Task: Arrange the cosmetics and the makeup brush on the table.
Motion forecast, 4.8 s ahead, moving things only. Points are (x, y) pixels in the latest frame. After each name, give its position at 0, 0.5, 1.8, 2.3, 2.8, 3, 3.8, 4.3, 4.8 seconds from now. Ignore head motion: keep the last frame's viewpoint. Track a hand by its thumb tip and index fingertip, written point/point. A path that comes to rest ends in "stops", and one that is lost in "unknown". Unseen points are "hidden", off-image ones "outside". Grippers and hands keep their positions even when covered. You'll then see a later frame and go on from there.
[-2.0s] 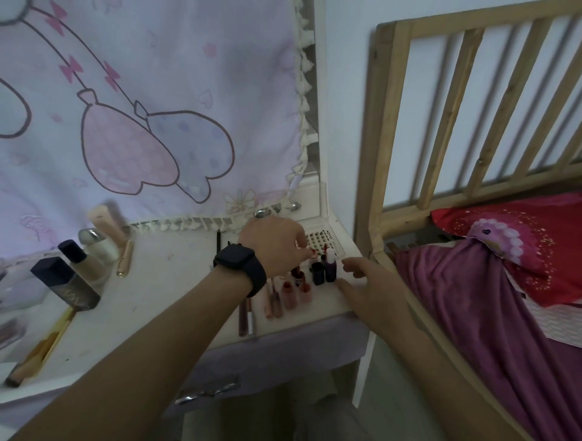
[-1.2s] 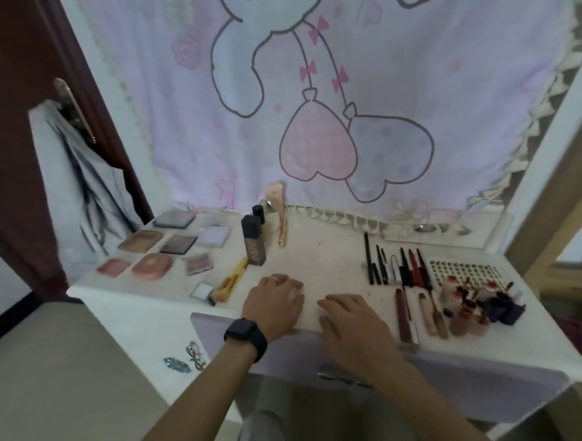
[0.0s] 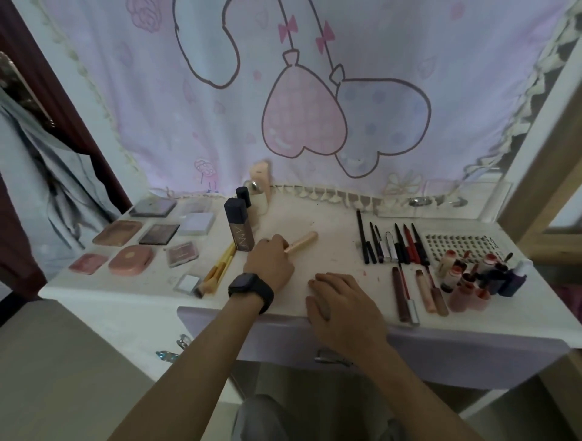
gold mascara tube: (291, 248) (291, 285) (319, 316) (312, 315) (308, 315) (304, 313) (296, 309) (295, 308) (292, 300)
mascara wand with gold cap: (308, 239) (328, 288) (356, 307) (351, 309) (346, 313) (344, 309) (350, 298) (354, 289) (354, 287)
left hand: (283, 253)/(283, 243) (276, 274)/(290, 278) (334, 316)/(338, 315) (325, 317)/(330, 309) (321, 318)/(328, 309) (316, 315)/(323, 307) (307, 310)/(316, 306) (306, 310)/(316, 302) (301, 299)/(311, 295)
right hand: (311, 298)/(312, 280) (322, 298)/(319, 290) (356, 317)/(352, 310) (346, 318)/(348, 304) (343, 308)/(343, 313) (343, 323)/(339, 301) (340, 307)/(340, 291) (359, 285)/(352, 290) (362, 288)/(354, 285)

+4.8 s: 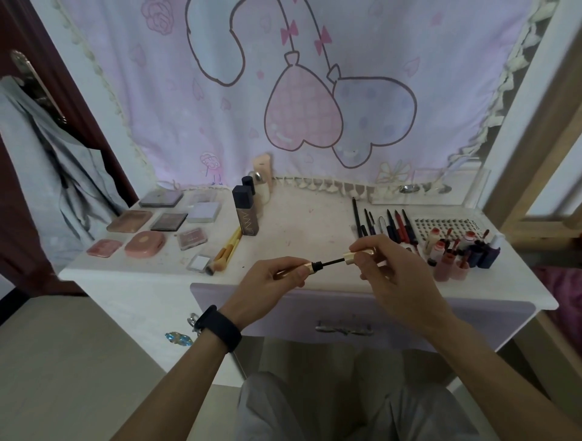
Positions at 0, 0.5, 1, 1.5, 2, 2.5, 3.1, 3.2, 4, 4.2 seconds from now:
gold mascara tube: (296, 271) (299, 272) (285, 268) (293, 263) (290, 265) (279, 242) (322, 222) (324, 222) (334, 219) (340, 221)
mascara wand with gold cap: (350, 258) (357, 261) (371, 252) (367, 249) (360, 252) (358, 225) (344, 209) (340, 211) (344, 218) (355, 222)
left hand: (305, 267)/(313, 265) (308, 269)/(316, 264) (297, 265)/(303, 259) (301, 260)/(310, 255) (302, 261)/(309, 257) (281, 239)/(285, 233) (331, 222)/(323, 222) (332, 223)/(325, 225) (344, 238)/(346, 229) (349, 235)/(351, 227)
right hand: (357, 254)/(351, 250) (364, 251)/(359, 253) (383, 239)/(376, 246) (380, 237)/(371, 244) (370, 243)/(363, 246) (361, 243)/(355, 236) (347, 218)/(353, 221) (344, 220)/(348, 222) (396, 281)/(399, 267) (449, 297)/(460, 287)

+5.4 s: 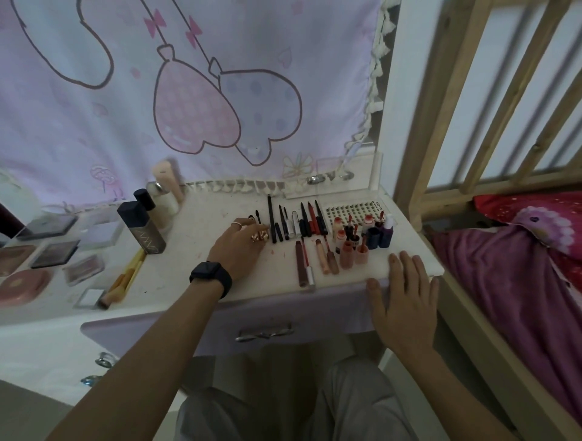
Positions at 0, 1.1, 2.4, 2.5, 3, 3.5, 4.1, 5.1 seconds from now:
mascara wand with gold cap: (262, 231) (249, 226) stops
square brown foundation bottle: (148, 237) (148, 237) (193, 280) (200, 278) (208, 275) (155, 273) (190, 210) (213, 190)
square black cap: (133, 214) (133, 214) (213, 260) (220, 262) (228, 260) (226, 224) (227, 200) (234, 193)
left hand: (263, 236)/(266, 226) (155, 232)/(111, 222) (204, 285)/(194, 253) (210, 287)/(201, 257) (215, 284)/(207, 252) (173, 281)/(155, 262) (203, 202)/(193, 197) (213, 197)/(212, 189)
right hand: (374, 281)/(396, 258) (203, 288)/(210, 271) (206, 250)/(230, 264) (215, 249)/(238, 263) (223, 244)/(247, 259) (224, 213)/(230, 229) (226, 201)/(228, 194) (238, 196)/(239, 188)

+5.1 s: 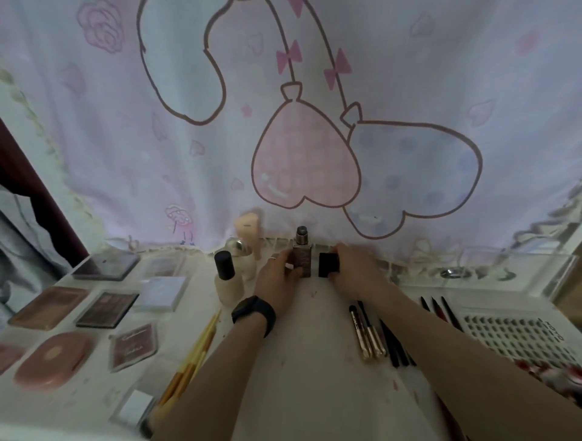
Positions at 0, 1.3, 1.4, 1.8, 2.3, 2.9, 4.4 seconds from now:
beige foundation bottle: (230, 290) (228, 288) (228, 287) (238, 303) (282, 413) (285, 407) (284, 429)
round black applicator cap: (225, 265) (225, 264) (225, 264) (238, 262) (322, 397) (320, 390) (347, 363)
left hand: (300, 266)/(298, 253) (233, 278)/(213, 265) (233, 280)/(223, 275) (256, 287)/(232, 278) (314, 424)/(299, 389) (299, 376)/(298, 384) (292, 388)/(299, 373)
right hand: (331, 268)/(333, 258) (289, 405)/(294, 361) (291, 405)/(294, 362) (302, 392)/(301, 359) (322, 367)/(333, 412) (324, 376)/(322, 393) (345, 352)/(333, 336)

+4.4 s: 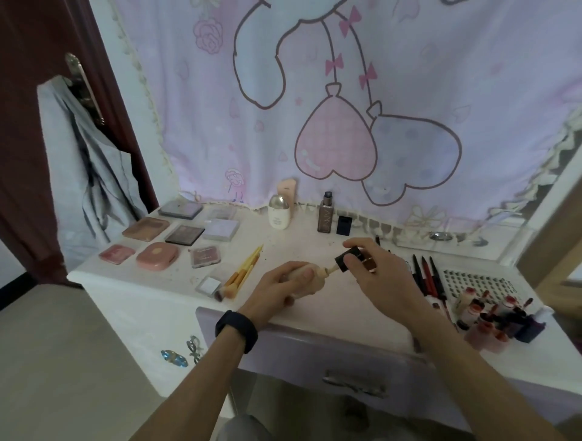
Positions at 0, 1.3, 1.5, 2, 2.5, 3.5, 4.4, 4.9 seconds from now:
beige foundation bottle: (308, 280) (306, 236) (312, 227) (327, 230) stops
round black applicator cap: (348, 260) (368, 232) (364, 224) (351, 224) (347, 238) stops
rounded white bottle: (279, 217) (279, 217) (279, 217) (279, 217) (279, 217) (281, 214) (273, 213) (308, 273)
silver dome cap: (279, 202) (279, 202) (279, 202) (279, 202) (279, 202) (280, 201) (285, 202) (331, 273)
left hand: (314, 268)/(317, 268) (316, 227)/(310, 227) (322, 217)/(314, 220) (329, 232)/(330, 222) (329, 240)/(322, 229) (283, 224)/(282, 213) (285, 212)/(271, 209) (309, 260)/(313, 258)
right hand: (348, 255)/(342, 245) (365, 239)/(362, 229) (356, 232)/(354, 225) (342, 228)/(348, 218) (343, 240)/(347, 237) (328, 251)/(338, 236) (306, 286)/(309, 271) (340, 266)/(330, 280)

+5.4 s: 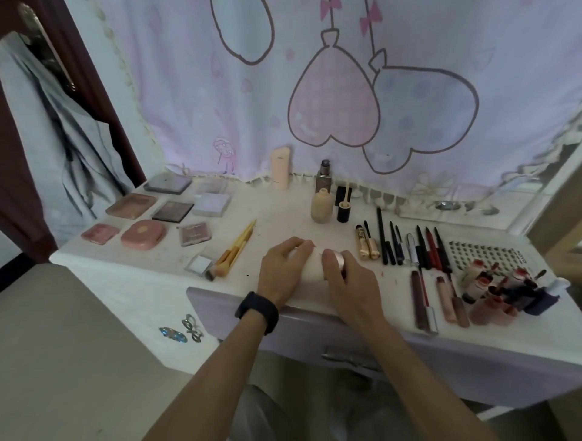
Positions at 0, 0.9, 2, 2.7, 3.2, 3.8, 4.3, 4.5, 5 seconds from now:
rounded white bottle: (312, 265) (309, 260) (310, 245) (321, 227) stops
silver dome cap: (337, 262) (338, 259) (356, 250) (350, 248) (349, 229) (340, 236) stops
left hand: (310, 241)/(316, 252) (314, 239)/(315, 255) (309, 229)/(311, 244) (326, 229)/(316, 217) (312, 229)/(308, 209) (310, 231)/(304, 213) (311, 232)/(304, 215) (314, 233)/(307, 216) (314, 246)/(305, 218)
right hand: (327, 254)/(326, 272) (335, 252)/(327, 255) (351, 254)/(358, 238) (348, 253)/(358, 238) (345, 230)/(350, 223) (346, 232)/(338, 225) (351, 233)/(341, 225) (349, 232)/(342, 220) (335, 268)/(335, 254)

